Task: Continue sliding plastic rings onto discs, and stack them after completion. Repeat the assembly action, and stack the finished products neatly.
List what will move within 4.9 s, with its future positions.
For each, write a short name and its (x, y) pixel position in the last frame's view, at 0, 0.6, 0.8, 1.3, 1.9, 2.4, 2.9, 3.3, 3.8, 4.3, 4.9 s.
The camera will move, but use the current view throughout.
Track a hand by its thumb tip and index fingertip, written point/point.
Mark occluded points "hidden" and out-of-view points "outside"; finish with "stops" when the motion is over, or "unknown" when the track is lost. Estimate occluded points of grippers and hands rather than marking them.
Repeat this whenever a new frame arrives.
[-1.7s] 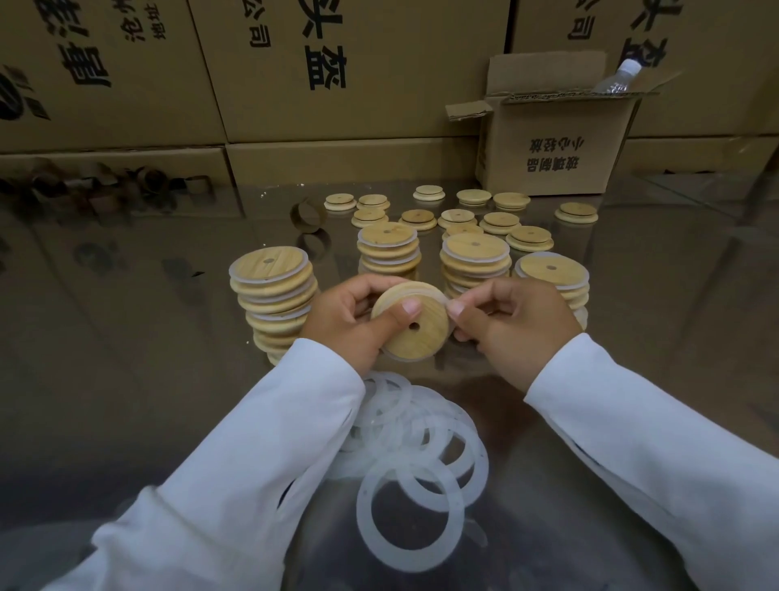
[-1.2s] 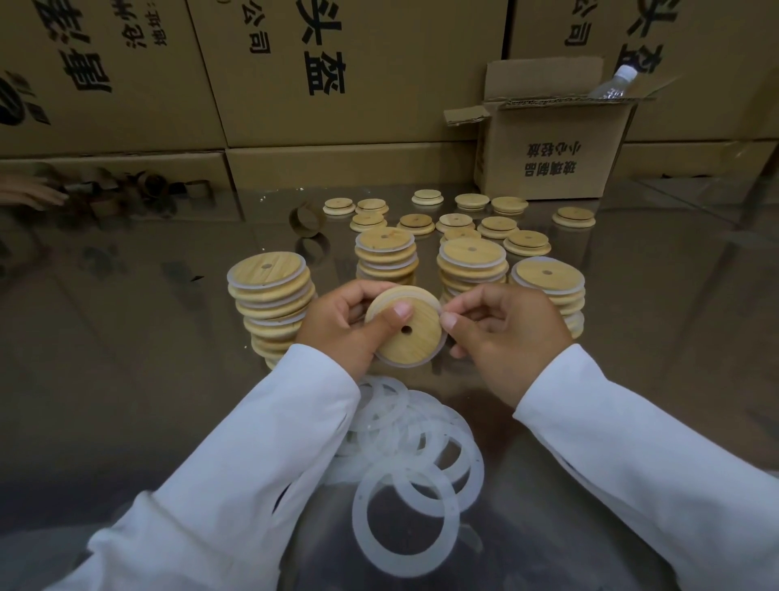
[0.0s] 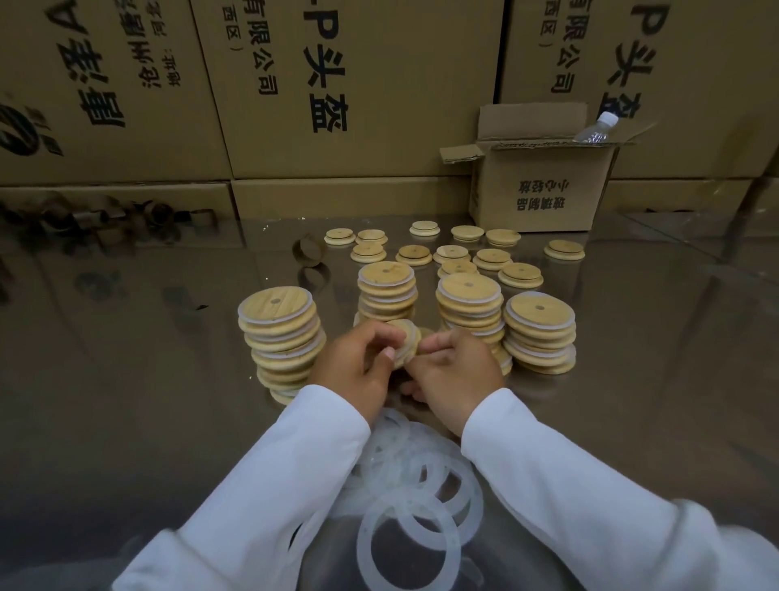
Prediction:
wooden disc with plastic ring: (403, 341) (419, 350) (419, 350) (419, 350) (419, 350) (419, 350) hidden hidden hidden hidden hidden
wooden disc with center hole: (521, 275) (521, 275) (518, 272) (512, 242) (425, 336) (400, 324) (387, 327) (418, 355) (423, 356) (424, 358) (412, 347)
translucent plastic ring: hidden hidden hidden hidden hidden hidden (405, 350) (422, 351) (423, 350) (429, 353) (414, 344)
left hand: (389, 344)/(408, 336) (393, 334)/(416, 340) (397, 331)/(419, 339) (391, 331)/(411, 309) (399, 320)/(424, 344) (383, 316)/(395, 316) (377, 322)/(388, 324) (406, 330)/(423, 337) (404, 336)/(425, 333) (412, 340)/(422, 335) (395, 330)/(409, 327)
right hand: (407, 357)/(416, 345) (529, 247)/(526, 242) (517, 284)/(524, 261) (509, 241)/(523, 232) (413, 370)/(421, 306) (382, 405)/(409, 428) (422, 339)/(431, 340) (440, 329)/(442, 330) (443, 323)/(441, 330) (452, 328)/(449, 340) (443, 328)/(439, 338)

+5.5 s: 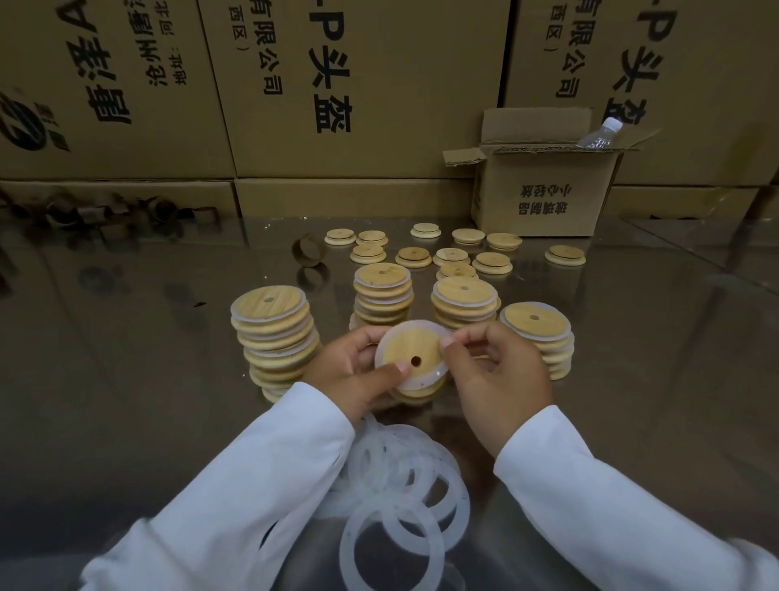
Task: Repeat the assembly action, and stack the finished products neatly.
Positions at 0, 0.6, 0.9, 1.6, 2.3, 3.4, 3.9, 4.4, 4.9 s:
translucent plastic ring: (414, 356) (409, 363) (408, 357) (411, 367) (418, 363) (408, 370) (407, 373) (417, 372) (410, 373)
left hand: (405, 359)/(409, 332) (399, 348)/(408, 342) (399, 346)/(404, 339) (402, 350)/(409, 348) (410, 360)/(405, 351) (405, 351)/(410, 348) (412, 363)/(408, 348) (413, 363)/(406, 354) (404, 360)/(400, 350)

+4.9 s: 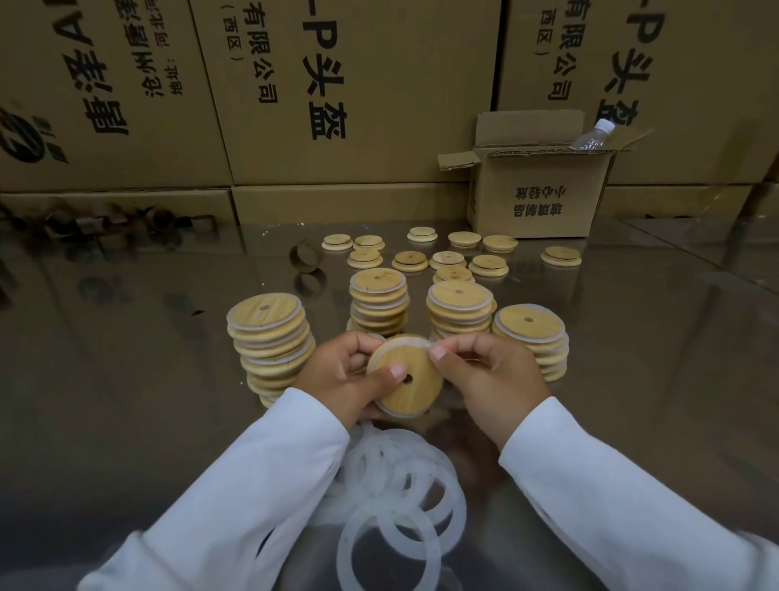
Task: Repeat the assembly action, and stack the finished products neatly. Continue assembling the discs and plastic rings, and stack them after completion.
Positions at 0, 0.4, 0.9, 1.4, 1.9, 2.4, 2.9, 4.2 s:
wooden disc with center hole: (405, 378) (401, 371) (400, 370) (397, 369) (396, 372) (399, 376) (399, 372) (414, 329)
translucent plastic ring: (405, 378) (402, 370) (400, 368) (400, 368) (399, 370) (401, 374) (399, 370) (413, 337)
left hand: (400, 365)/(395, 355) (393, 356)/(393, 347) (390, 357)/(390, 348) (388, 354)/(390, 346) (389, 353)/(391, 347) (390, 358)/(392, 350) (392, 352)/(391, 349) (407, 371)/(420, 338)
right hand: (425, 345)/(426, 349) (428, 338)/(429, 348) (423, 347)/(422, 342) (426, 355)/(432, 342) (428, 352)/(434, 343) (429, 356)/(438, 348) (422, 345)/(441, 334) (418, 370)/(418, 354)

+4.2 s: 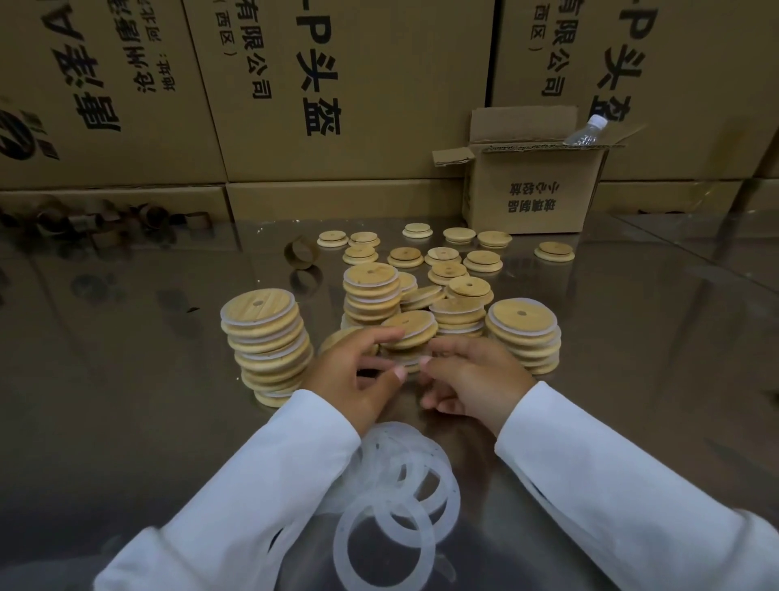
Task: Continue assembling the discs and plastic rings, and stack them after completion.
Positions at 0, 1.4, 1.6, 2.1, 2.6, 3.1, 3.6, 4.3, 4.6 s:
pale wooden disc with center hole: (469, 289) (403, 355) (385, 342) (374, 343) (398, 370) (408, 365) (410, 357) (408, 366) (400, 368)
left hand: (403, 364)/(415, 331) (395, 332)/(400, 355) (375, 325)/(379, 342) (366, 323)/(377, 335) (406, 357)/(411, 352) (398, 354)/(412, 339) (398, 351)/(414, 329) (404, 361)/(411, 339) (400, 355)/(405, 337)
right hand: (413, 363)/(413, 347) (374, 399)/(391, 307) (385, 386)/(420, 309) (379, 419)/(383, 421) (425, 337)/(430, 334) (428, 334)/(426, 337) (438, 323)/(437, 329) (426, 336)/(427, 337) (421, 336)/(422, 341)

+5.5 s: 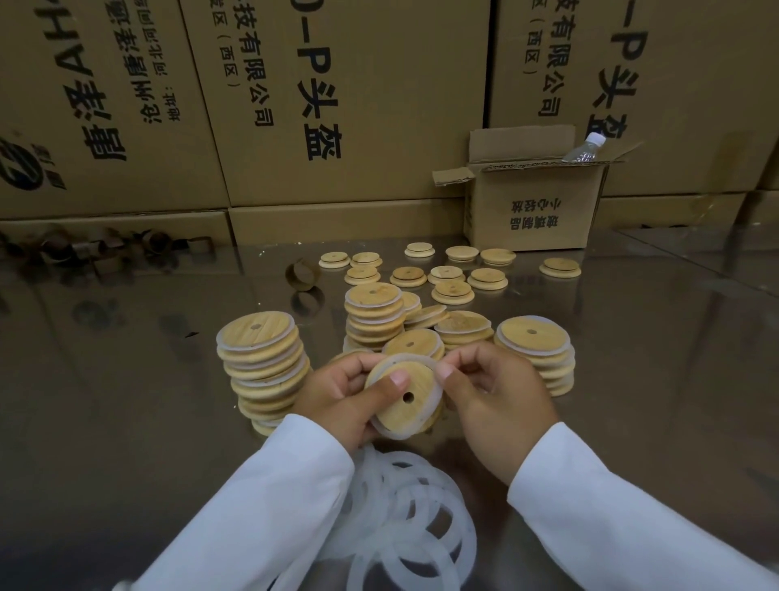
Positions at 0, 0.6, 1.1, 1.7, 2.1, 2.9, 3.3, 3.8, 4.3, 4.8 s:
pale wooden disc with center hole: (405, 396) (397, 383) (407, 392) (410, 390) (402, 393) (397, 383) (396, 384) (395, 380) (397, 386) (397, 390)
translucent plastic ring: (405, 396) (397, 383) (408, 392) (410, 392) (403, 393) (398, 383) (399, 384) (397, 380) (399, 386) (398, 391)
left hand: (404, 381)/(409, 366) (397, 369)/(398, 354) (404, 374)/(411, 367) (406, 376)/(409, 361) (405, 373)/(415, 363) (393, 373)/(399, 360) (389, 374)/(398, 359) (390, 371)/(394, 357) (394, 377)/(395, 358) (397, 369)/(397, 362)

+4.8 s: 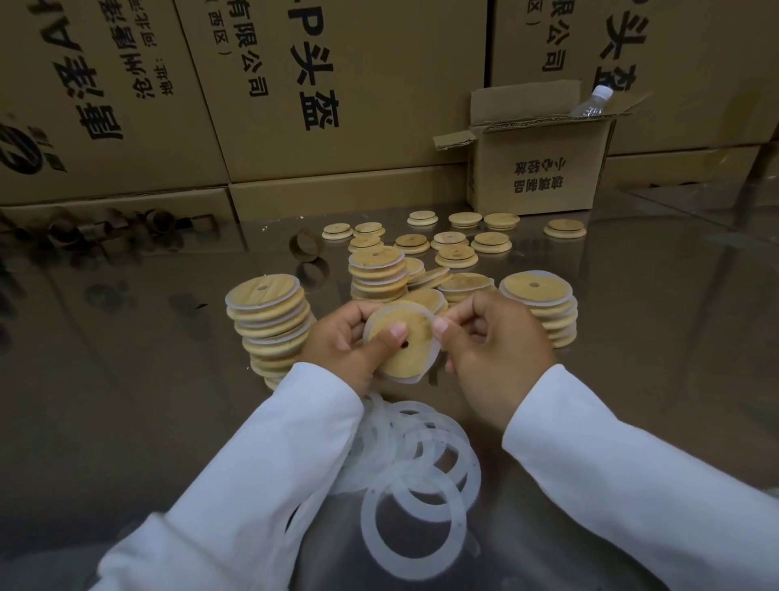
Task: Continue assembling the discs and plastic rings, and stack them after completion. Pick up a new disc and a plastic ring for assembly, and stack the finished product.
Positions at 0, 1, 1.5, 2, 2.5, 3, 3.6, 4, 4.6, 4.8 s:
pale wooden disc with center hole: (402, 341) (397, 338) (390, 328) (384, 330) (399, 346) (400, 307) (414, 294) stops
translucent plastic ring: (403, 342) (400, 340) (390, 330) (387, 331) (399, 348) (401, 309) (414, 298) stops
wooden disc with dark spot: (456, 256) (456, 256) (456, 256) (456, 256) (456, 256) (456, 256) (456, 256) (456, 256) (443, 211) (417, 193)
left hand: (402, 324)/(401, 317) (390, 325)/(398, 315) (382, 312)/(386, 307) (375, 311)/(387, 306) (395, 325)/(402, 322) (365, 298)/(363, 280) (400, 316)/(413, 296) (403, 313)/(410, 306) (404, 326)/(411, 320) (388, 309)/(405, 311)
right hand: (431, 313)/(435, 322) (427, 314)/(431, 324) (416, 330)/(424, 340) (412, 337)/(415, 350) (411, 332)/(416, 333) (405, 308)/(414, 306) (448, 236)/(461, 216) (441, 215)/(444, 215) (433, 200)/(451, 184) (395, 206)/(405, 153)

